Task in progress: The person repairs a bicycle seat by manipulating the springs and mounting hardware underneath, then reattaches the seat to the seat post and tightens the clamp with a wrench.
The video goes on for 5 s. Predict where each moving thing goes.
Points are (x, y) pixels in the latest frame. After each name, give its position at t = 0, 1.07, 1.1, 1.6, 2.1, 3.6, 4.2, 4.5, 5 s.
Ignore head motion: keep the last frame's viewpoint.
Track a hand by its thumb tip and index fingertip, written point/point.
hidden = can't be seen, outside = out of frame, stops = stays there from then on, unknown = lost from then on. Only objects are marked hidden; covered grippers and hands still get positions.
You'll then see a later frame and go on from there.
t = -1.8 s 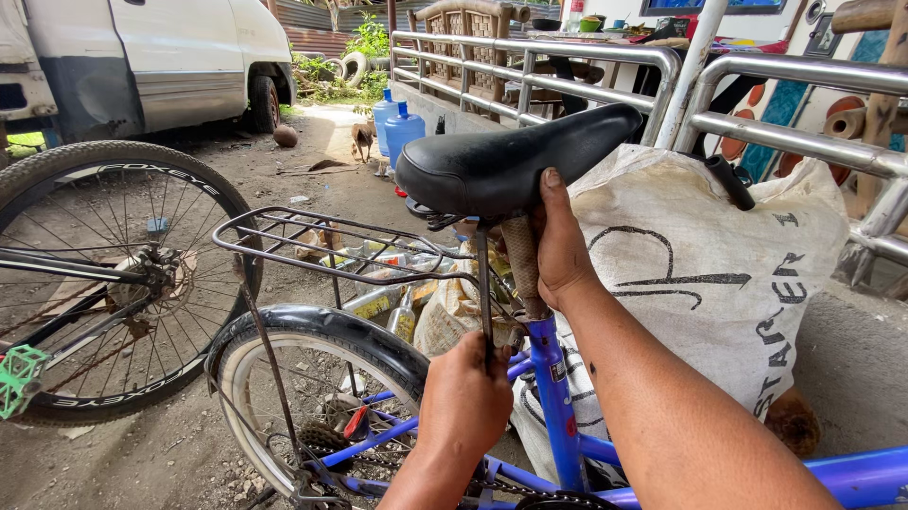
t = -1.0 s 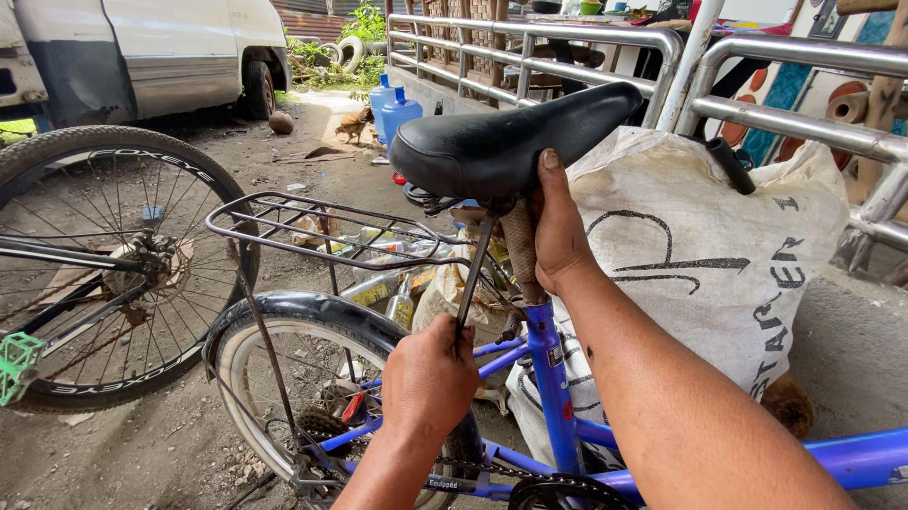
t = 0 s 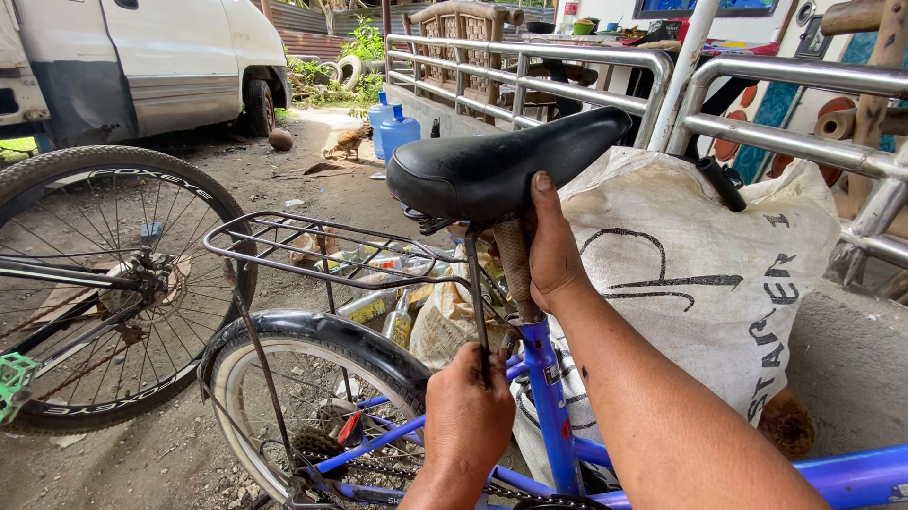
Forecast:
dark metal ring wrench: (477, 303) (439, 290) (441, 292) (517, 313) (478, 302) (489, 300) (449, 290) (472, 299) (435, 288)
left hand: (496, 353)/(492, 372) (438, 338)/(428, 352) (441, 340)/(432, 352) (529, 363)/(518, 387) (501, 349)/(498, 369) (527, 352)/(527, 382) (446, 340)/(440, 361) (488, 346)/(486, 363) (422, 325)/(414, 340)

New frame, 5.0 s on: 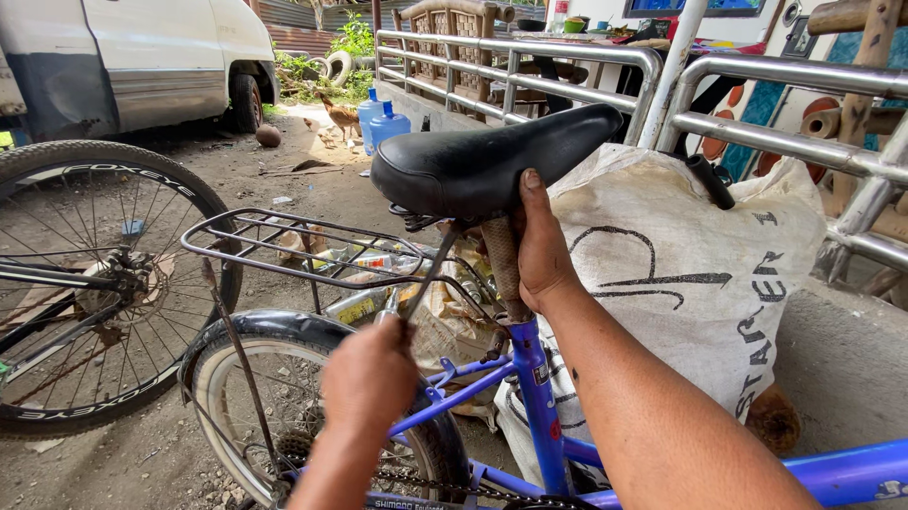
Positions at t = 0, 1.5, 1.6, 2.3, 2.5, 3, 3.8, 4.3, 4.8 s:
dark metal ring wrench: (424, 288) (421, 284) (422, 285) (471, 299) (475, 297) (414, 285) (474, 295) (417, 281) (465, 300)
left hand: (411, 325)/(403, 341) (404, 329)/(395, 347) (408, 329)/(396, 345) (492, 349)/(493, 367) (497, 347)/(497, 364) (416, 332)/(406, 350) (496, 341)/(492, 369) (396, 330)/(388, 344) (482, 350)/(477, 374)

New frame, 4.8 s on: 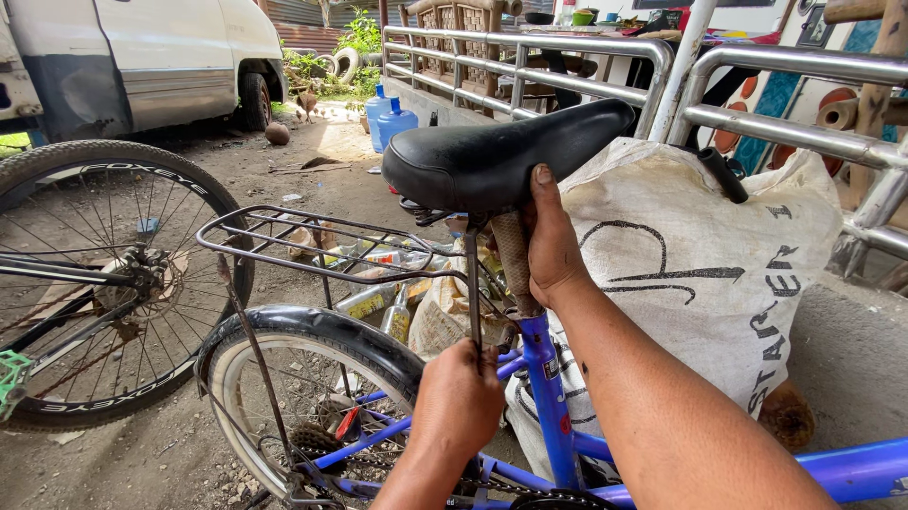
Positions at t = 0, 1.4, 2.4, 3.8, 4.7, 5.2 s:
dark metal ring wrench: (474, 297) (403, 283) (340, 136) (352, 232) (435, 193) (468, 173)
black bicycle saddle: (499, 160) (499, 162) (493, 172) (491, 191) (482, 197) (483, 189)
left hand: (492, 347)/(486, 372) (425, 330)/(432, 361) (395, 179)/(396, 184) (413, 234)/(414, 248) (515, 258)/(500, 249) (495, 276)/(504, 269)
right hand: (543, 166)/(497, 171) (542, 168)/(497, 176) (539, 177)/(491, 192) (529, 133)/(575, 171) (483, 256)/(525, 197) (493, 269)/(532, 198)

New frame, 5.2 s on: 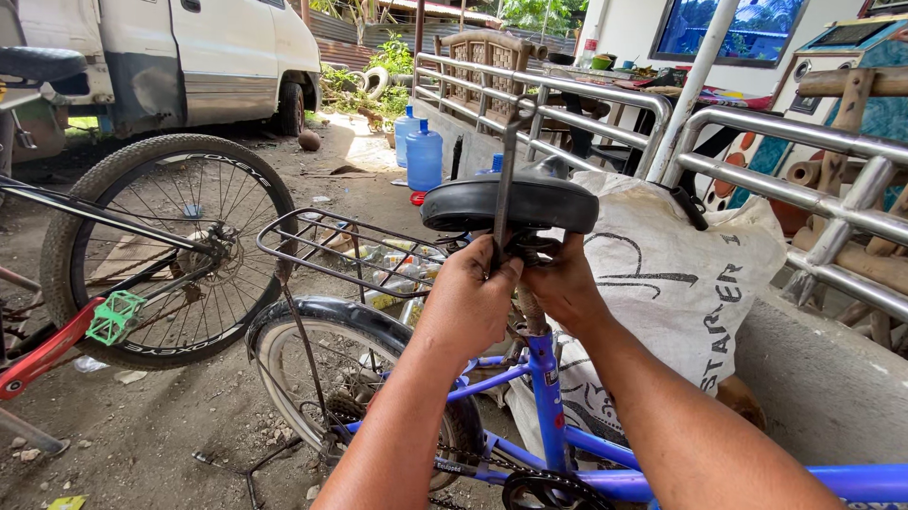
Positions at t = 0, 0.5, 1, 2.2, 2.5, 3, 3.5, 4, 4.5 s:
dark metal ring wrench: (504, 191) (455, 205) (440, 200) (452, 293) (470, 304) (497, 298) (490, 292) (488, 288) (497, 284)
black bicycle saddle: (511, 204) (516, 208) (520, 204) (532, 194) (537, 192) stops
left hand: (516, 266)/(522, 263) (479, 251)/(482, 262) (469, 252)/(460, 260) (463, 325)/(461, 332) (487, 339)/(487, 352) (508, 337)/(517, 345) (502, 327)/(510, 340) (504, 322)/(510, 338) (515, 312)/(519, 329)
right hand: (510, 266)/(546, 215) (510, 242)/(542, 217) (519, 239)/(533, 219) (552, 209)/(523, 211) (563, 202)/(528, 207) (569, 200)/(530, 205) stops

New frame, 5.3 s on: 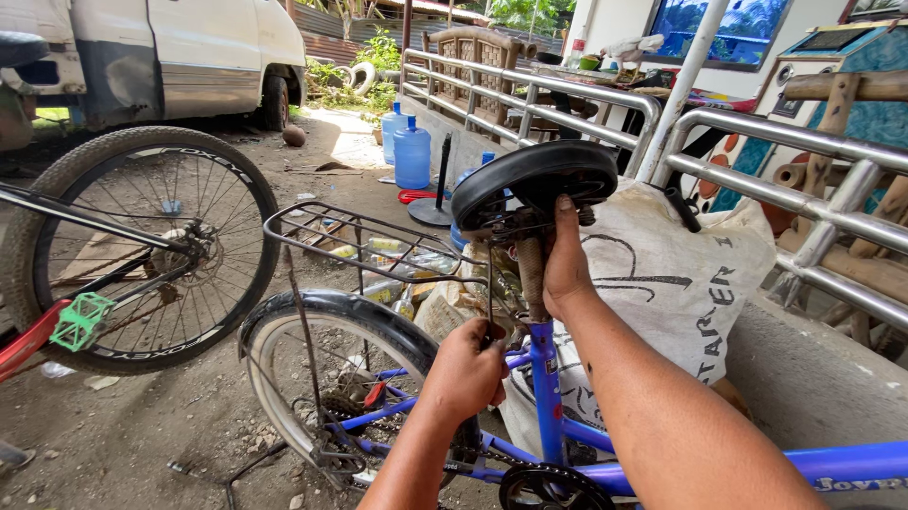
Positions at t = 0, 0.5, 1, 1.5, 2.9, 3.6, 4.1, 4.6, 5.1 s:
dark metal ring wrench: (491, 295) (485, 300) (467, 289) (476, 287) (488, 303) (480, 296) (473, 273) (480, 284) (477, 276)
left hand: (500, 343)/(506, 343) (494, 335)/(492, 327) (468, 329)/(466, 325) (479, 330)/(484, 347) (500, 354)/(500, 328) (489, 335)/(485, 334) (478, 298)/(471, 319) (495, 331)/(490, 343) (483, 316)/(485, 323)

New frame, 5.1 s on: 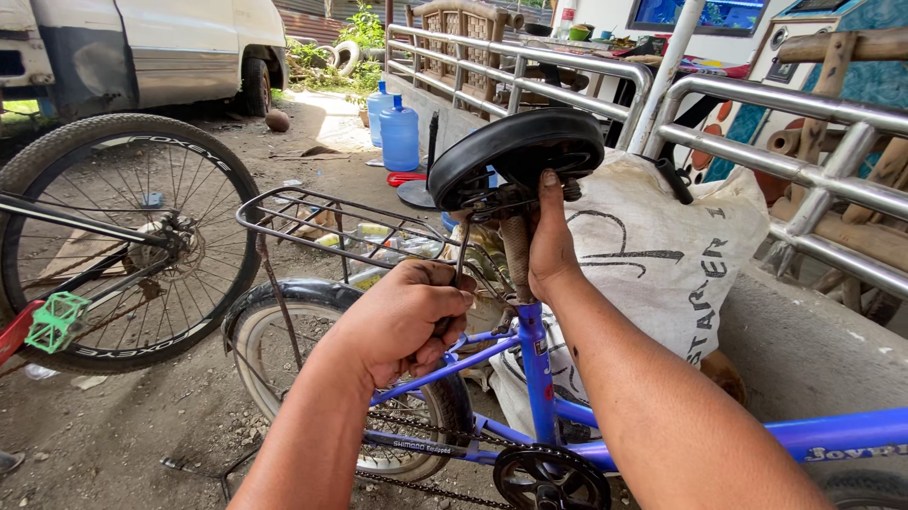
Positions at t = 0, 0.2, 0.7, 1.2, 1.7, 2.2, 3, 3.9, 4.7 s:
dark metal ring wrench: (461, 259) (477, 272) (472, 282) (466, 282) (465, 277) (446, 263) (457, 255) (472, 279) (460, 273)
left hand: (469, 300)/(471, 308) (495, 332)/(494, 340) (479, 335)/(472, 328) (471, 333)/(463, 337) (466, 317)/(464, 331) (440, 298)/(436, 309) (467, 287)/(463, 311) (477, 346)/(473, 330) (459, 320)/(459, 322)

